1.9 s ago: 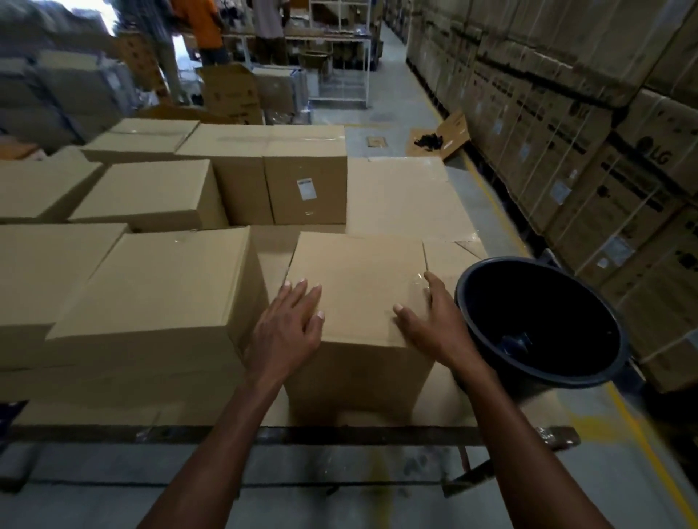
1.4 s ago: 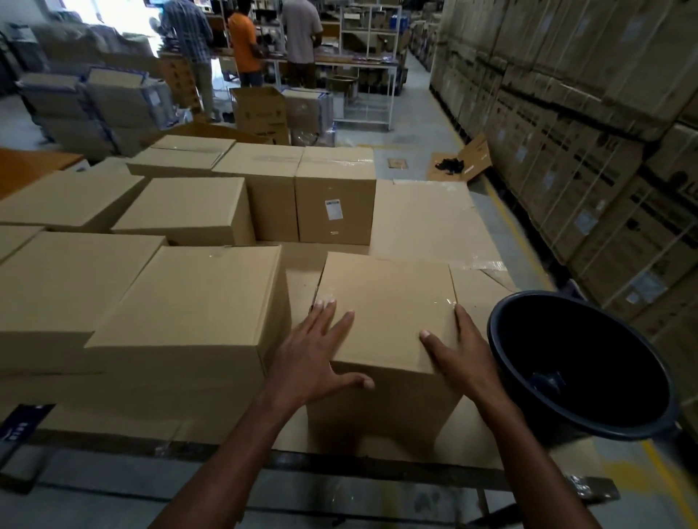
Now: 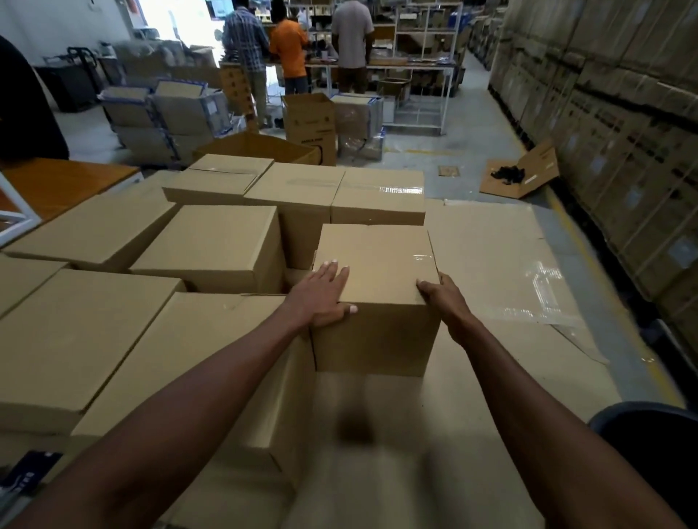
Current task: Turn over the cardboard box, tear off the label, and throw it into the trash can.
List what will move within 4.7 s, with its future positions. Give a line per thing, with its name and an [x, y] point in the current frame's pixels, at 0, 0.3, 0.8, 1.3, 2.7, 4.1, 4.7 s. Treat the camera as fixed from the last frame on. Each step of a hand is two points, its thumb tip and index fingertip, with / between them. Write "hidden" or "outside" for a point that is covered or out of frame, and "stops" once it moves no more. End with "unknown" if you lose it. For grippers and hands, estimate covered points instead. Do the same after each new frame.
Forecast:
plain cardboard box: [376, 289] [374, 279] [331, 269] [285, 266] [276, 257] stops
taped cardboard box: [380, 199] [380, 199] [380, 199] [380, 199] [381, 211] [437, 316] [420, 461]
left hand: [356, 304]/[345, 262] [354, 289]/[347, 252] [306, 282]/[299, 246] [240, 274]/[241, 254] [370, 208]/[350, 198] [405, 303]/[379, 294] [370, 457]/[335, 408]
right hand: [417, 280]/[421, 277] [417, 266]/[418, 263] [362, 260]/[371, 255] [308, 272]/[322, 261] [408, 203]/[423, 215] [487, 309]/[506, 314] [490, 479]/[520, 478]

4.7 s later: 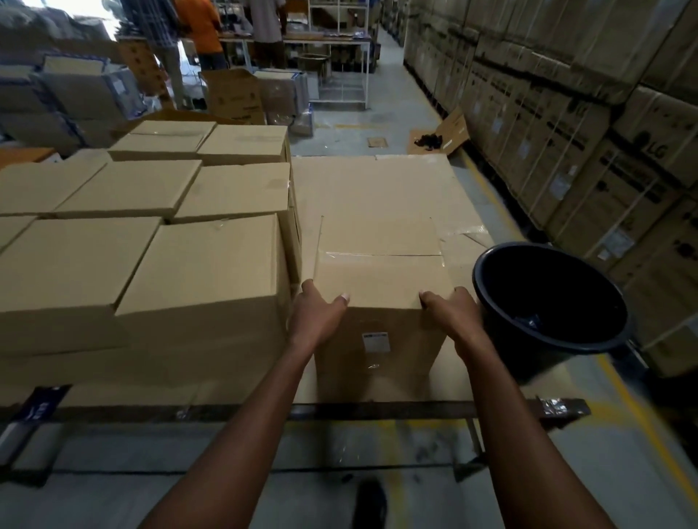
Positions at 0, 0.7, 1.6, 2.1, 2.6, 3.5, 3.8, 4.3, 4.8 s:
white barcode label with tape: [375, 342] [375, 342] [375, 342] [375, 342] [373, 259] [377, 220] [382, 183] [468, 207] [564, 292]
left hand: [346, 293]/[316, 282] [346, 355]/[323, 332] [336, 273]/[324, 272] [344, 265]/[334, 236] [348, 268]/[343, 246] [353, 269]/[343, 245] [353, 267]/[343, 244] [352, 267]/[343, 246] [350, 270]/[341, 253]
right hand: [423, 291]/[442, 295] [421, 355]/[436, 333] [417, 274]/[437, 267] [398, 277]/[395, 268] [384, 286]/[383, 286] [389, 172]/[384, 174] [402, 133]/[400, 136] [517, 153]/[516, 153] [580, 247]/[587, 247]

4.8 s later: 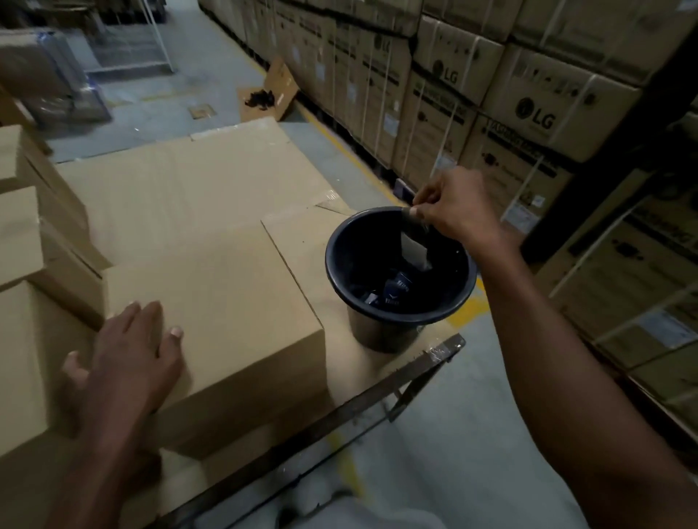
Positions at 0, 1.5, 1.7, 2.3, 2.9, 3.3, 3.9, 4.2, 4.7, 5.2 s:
taped cardboard box: [218, 333] [233, 329] [223, 314] [183, 258] [151, 243] [138, 244] [172, 233] [241, 206] [312, 191] [308, 186]
left hand: [170, 326]/[152, 305] [161, 338]/[139, 312] [149, 317]/[128, 293] [121, 248]/[105, 229] [82, 228]/[65, 209] [53, 231]/[45, 211] [105, 212]/[86, 194] [187, 180]/[171, 159] [262, 173]/[254, 150] [138, 159]/[131, 154]
right hand: [412, 211]/[418, 209] [249, 296]/[283, 250] [236, 279]/[266, 243] [187, 221]/[218, 200] [160, 202]/[163, 196] [140, 196]/[142, 193] [166, 180]/[169, 175] [242, 158]/[242, 152] [319, 147]/[320, 141] [211, 126]/[215, 115]

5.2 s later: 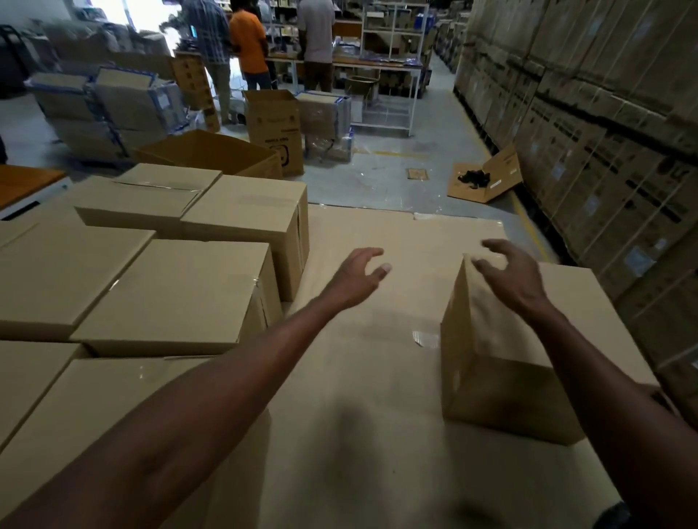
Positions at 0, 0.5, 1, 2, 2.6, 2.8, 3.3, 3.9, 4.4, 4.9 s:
taped cardboard box: [251, 218] [251, 218] [243, 215] [265, 224] [362, 221] [386, 221] [396, 289] [392, 528] outside outside
left hand: [385, 267]/[379, 255] [240, 224]/[235, 217] [217, 214]/[196, 210] [233, 197]/[227, 200] [318, 192]/[320, 178] [338, 188]/[338, 173] [332, 240]/[338, 228] [299, 478]/[299, 423] outside/[289, 520] outside
right hand: [474, 261]/[481, 246] [301, 230]/[316, 230] [269, 217]/[294, 226] [299, 207]/[298, 204] [416, 210]/[414, 203] [448, 213]/[452, 199] [476, 264]/[470, 254] [513, 514]/[494, 479] outside outside

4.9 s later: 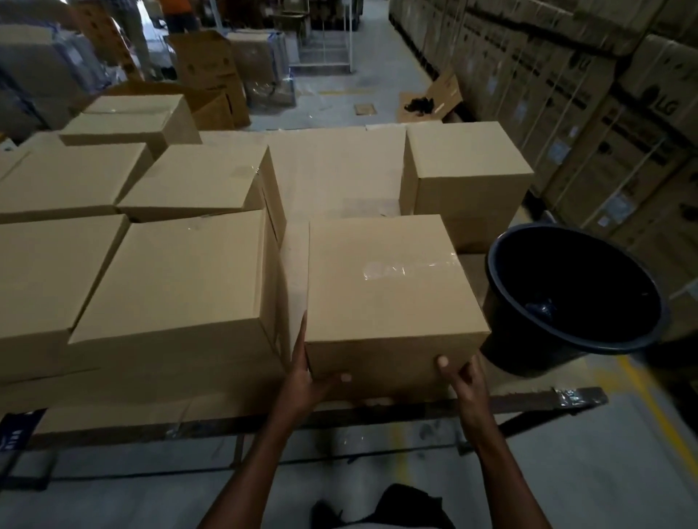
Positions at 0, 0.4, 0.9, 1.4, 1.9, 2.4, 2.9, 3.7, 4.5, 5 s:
taped cardboard box: [387, 305] [386, 295] [383, 289] [384, 289] [385, 293] [384, 286] [385, 285] [386, 269] [396, 290] [396, 290]
black-backed barcode label with tape: hidden hidden hidden hidden hidden [379, 342] [379, 342] [379, 342] [379, 342] [381, 243]
left hand: [355, 378]/[316, 339] [347, 309]/[304, 288] [332, 263]/[325, 249] [327, 335]/[308, 315] [326, 285]/[314, 277] [330, 260]/[327, 253] [296, 292]/[300, 279] [331, 251]/[317, 259] [349, 258]/[332, 224] [349, 263]/[342, 239]
right hand: [440, 354]/[449, 337] [442, 308]/[464, 283] [428, 259]/[431, 245] [460, 327]/[453, 305] [434, 288]/[437, 275] [427, 251]/[423, 253] [485, 271]/[453, 273] [433, 257]/[451, 239] [426, 253]/[443, 224] [388, 281]/[384, 279]

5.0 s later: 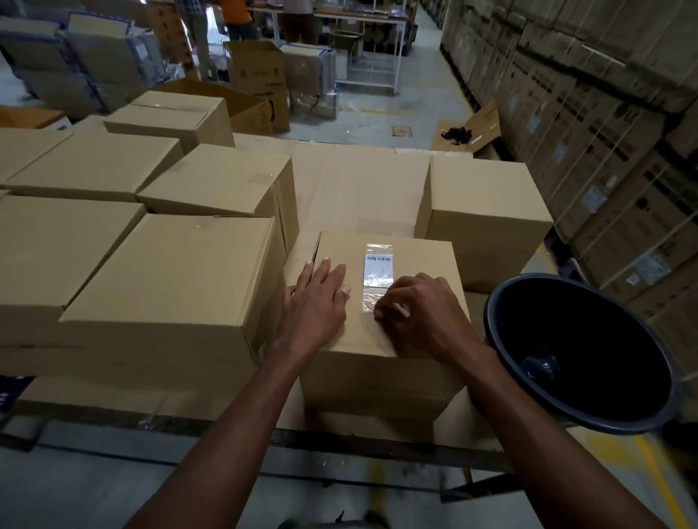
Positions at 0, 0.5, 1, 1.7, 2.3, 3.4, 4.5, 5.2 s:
taped cardboard box: [384, 322] [384, 322] [384, 322] [384, 322] [384, 322] [386, 319] [406, 276] [413, 241]
black-backed barcode label with tape: [378, 270] [380, 265] [396, 211] [538, 247] hidden hidden hidden hidden
left hand: [343, 285]/[341, 260] [344, 285]/[342, 260] [344, 284]/[340, 258] [341, 287]/[339, 263] [343, 288]/[340, 266] [346, 299]/[330, 267] [370, 250]/[352, 223] [385, 217]/[367, 196]
right hand: [378, 310]/[375, 307] [394, 253]/[394, 257] [419, 168]/[421, 175] [585, 197]/[583, 205] [601, 305]/[607, 310] [425, 292]/[458, 266] [434, 254]/[473, 238] [443, 221]/[473, 214]

